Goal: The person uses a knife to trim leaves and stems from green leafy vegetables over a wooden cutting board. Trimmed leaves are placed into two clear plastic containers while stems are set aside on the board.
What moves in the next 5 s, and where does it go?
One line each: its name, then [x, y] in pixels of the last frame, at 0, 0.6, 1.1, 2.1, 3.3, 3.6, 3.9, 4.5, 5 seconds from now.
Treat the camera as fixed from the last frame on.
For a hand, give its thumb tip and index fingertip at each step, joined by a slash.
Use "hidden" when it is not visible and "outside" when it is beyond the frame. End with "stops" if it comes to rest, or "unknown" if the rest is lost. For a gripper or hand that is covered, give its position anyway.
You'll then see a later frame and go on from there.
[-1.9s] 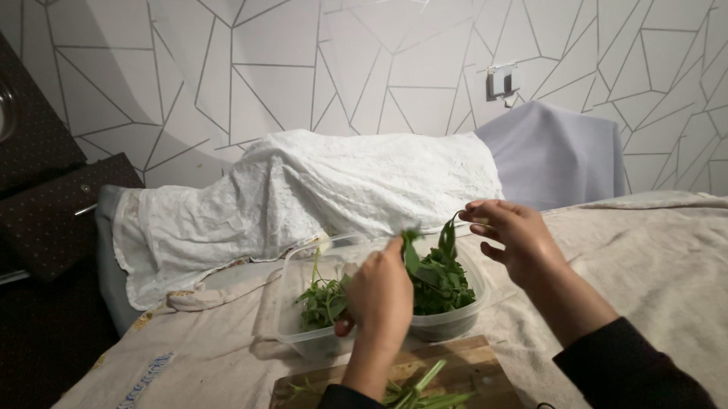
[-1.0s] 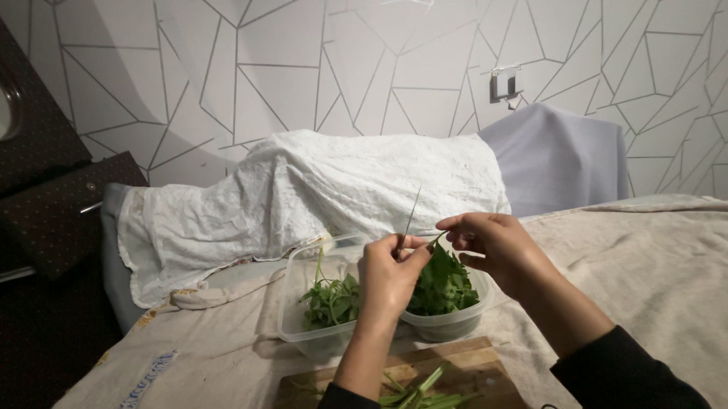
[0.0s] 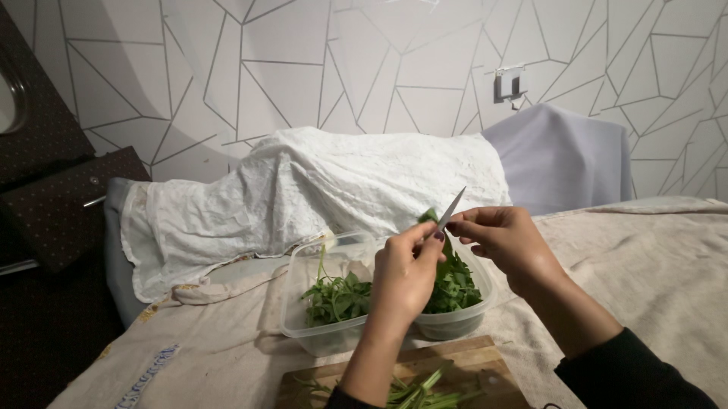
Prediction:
small red-handled knife: [440, 225] [422, 239] [425, 224] [436, 234] [435, 241] [447, 241] [444, 249] [357, 221] [347, 201]
left hand: [438, 237]/[438, 227] [427, 243]/[432, 227] [420, 238]/[434, 238] [434, 245]/[430, 245] [437, 242]/[447, 228] [440, 256]/[443, 235] [440, 256]/[442, 244] [352, 233]/[362, 236] [345, 216]/[354, 222]
right hand: [457, 225]/[451, 229] [457, 226]/[456, 232] [474, 214]/[470, 215] [454, 231]/[457, 234] [455, 228]/[456, 227] [457, 239]/[458, 233] [459, 249]/[463, 244] [403, 346]/[394, 344] [426, 305]/[408, 293]

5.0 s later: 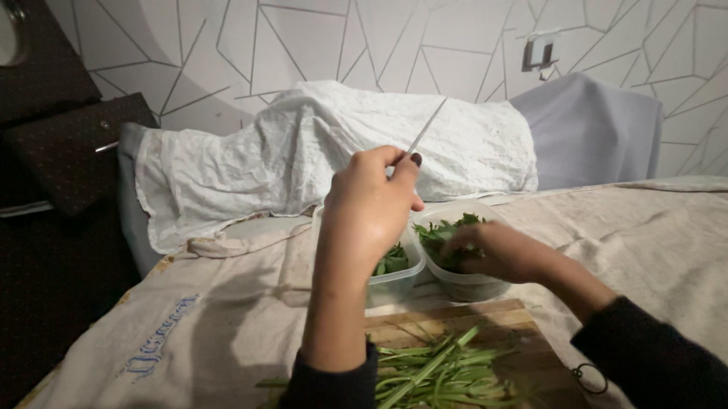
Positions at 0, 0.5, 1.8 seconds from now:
small red-handled knife: [413, 145] [399, 158] [395, 178]
left hand: [413, 159]/[415, 170] [408, 159]/[409, 176] [408, 173]/[404, 183]
right hand: [461, 268]/[442, 256] [453, 239]/[443, 227] [448, 214]/[438, 209]

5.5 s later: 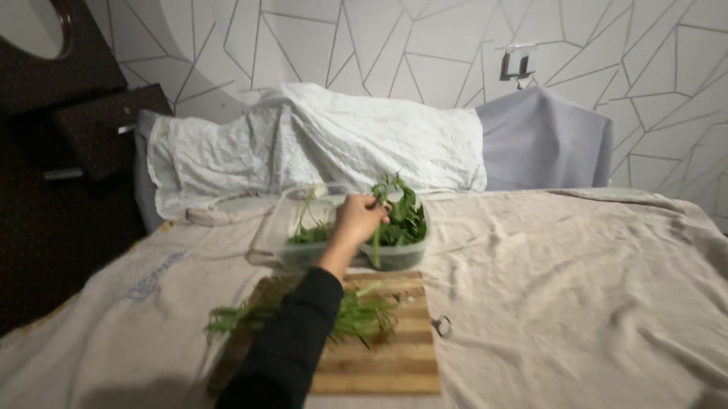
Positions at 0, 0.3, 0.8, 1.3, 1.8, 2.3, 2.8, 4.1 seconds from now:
small red-handled knife: [377, 204] [380, 203] [381, 186] [365, 180] [381, 185] [382, 188] stops
long-stemmed leafy green sprig: [384, 210] [391, 206] [392, 183] [382, 194] [394, 196] [392, 197] [391, 199] [384, 196]
left hand: [387, 207]/[384, 214] [394, 206]/[389, 213] [385, 194]/[384, 195] [357, 180]/[366, 176] [372, 194]/[379, 184] [375, 194]/[379, 179] [371, 199]/[375, 187] [373, 197]/[384, 195]

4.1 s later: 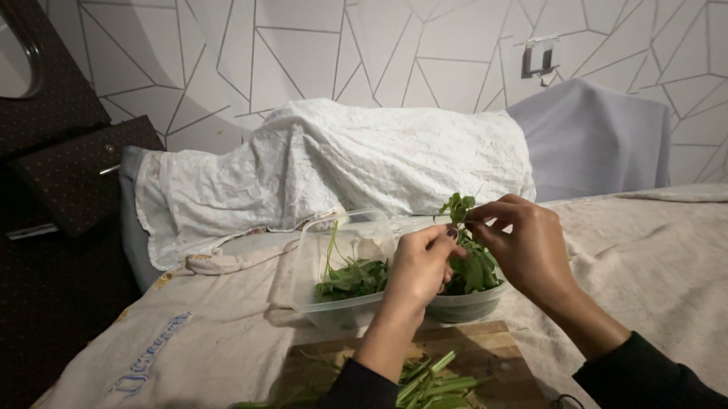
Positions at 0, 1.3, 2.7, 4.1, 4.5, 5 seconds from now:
small red-handled knife: [457, 226] [435, 230] [463, 232] [469, 231] [466, 224] [470, 234]
long-stemmed leafy green sprig: [466, 233] [480, 259] [477, 257] [479, 257] [477, 257] [476, 245]
left hand: [451, 237]/[461, 230] [432, 243]/[440, 247] [459, 235]/[469, 238] [458, 240]/[471, 256] [459, 231]/[472, 235] [464, 238]/[468, 237]
right hand: [474, 228]/[470, 216] [489, 227]/[492, 221] [477, 235]/[485, 220] [486, 227]/[491, 205] [487, 227]/[485, 207] [484, 224]/[485, 216]

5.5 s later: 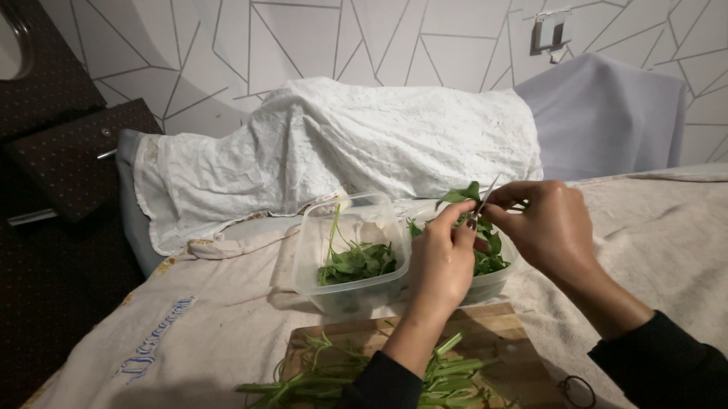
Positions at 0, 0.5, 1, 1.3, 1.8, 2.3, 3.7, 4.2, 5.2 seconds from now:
small red-handled knife: [477, 211] [433, 222] [453, 216] [445, 209] [460, 208] [478, 207] [475, 209] [432, 189] [310, 132]
long-stemmed leafy green sprig: [478, 216] [473, 237] [484, 220] [472, 223] [480, 218] [479, 203] [470, 206] [541, 262] hidden
left hand: [469, 224]/[471, 203] [428, 231]/[434, 233] [473, 240]/[466, 240] [458, 228]/[453, 226] [460, 208]/[467, 228] [467, 221]/[468, 197] [468, 224]/[474, 211] [429, 244]/[430, 257] [301, 154]/[323, 156]
right hand: [490, 209]/[493, 200] [491, 210]/[493, 206] [492, 205]/[495, 205] [477, 217]/[474, 209] [489, 206]/[492, 203] [491, 203]/[497, 197] [486, 216]/[490, 212] [485, 202]/[478, 214] [370, 309]/[365, 294]

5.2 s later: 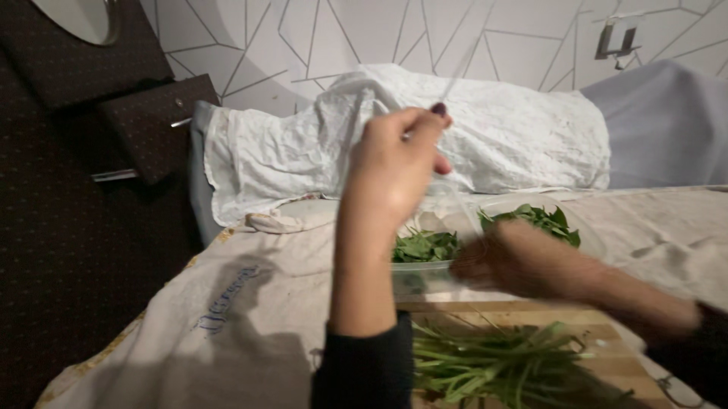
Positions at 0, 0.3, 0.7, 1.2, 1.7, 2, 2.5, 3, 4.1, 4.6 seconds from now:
small red-handled knife: [444, 100] [457, 105] [447, 104] [522, 130] [512, 159] [515, 146] [517, 154] [499, 187] [577, 164] [567, 181]
broad-leaved green sprig: hidden hidden hidden [522, 213] [547, 288] [534, 316] [522, 317] [562, 206] [584, 188] [586, 191]
left hand: [438, 120]/[446, 127] [455, 118]/[459, 138] [440, 124]/[451, 140] [520, 144]/[527, 150] [522, 165]/[526, 168] [528, 152]/[528, 160] [532, 164]/[528, 165] [524, 206]/[516, 192] [570, 181]/[562, 187] [559, 193]/[556, 181]
right hand: [462, 291]/[451, 276] [424, 260]/[429, 257] [401, 211]/[406, 210] [537, 191]/[519, 190] [555, 213]/[543, 212] [547, 282]/[530, 284] [532, 316]/[517, 309] [552, 211]/[536, 211] [579, 188]/[569, 196] [579, 185]/[570, 196]

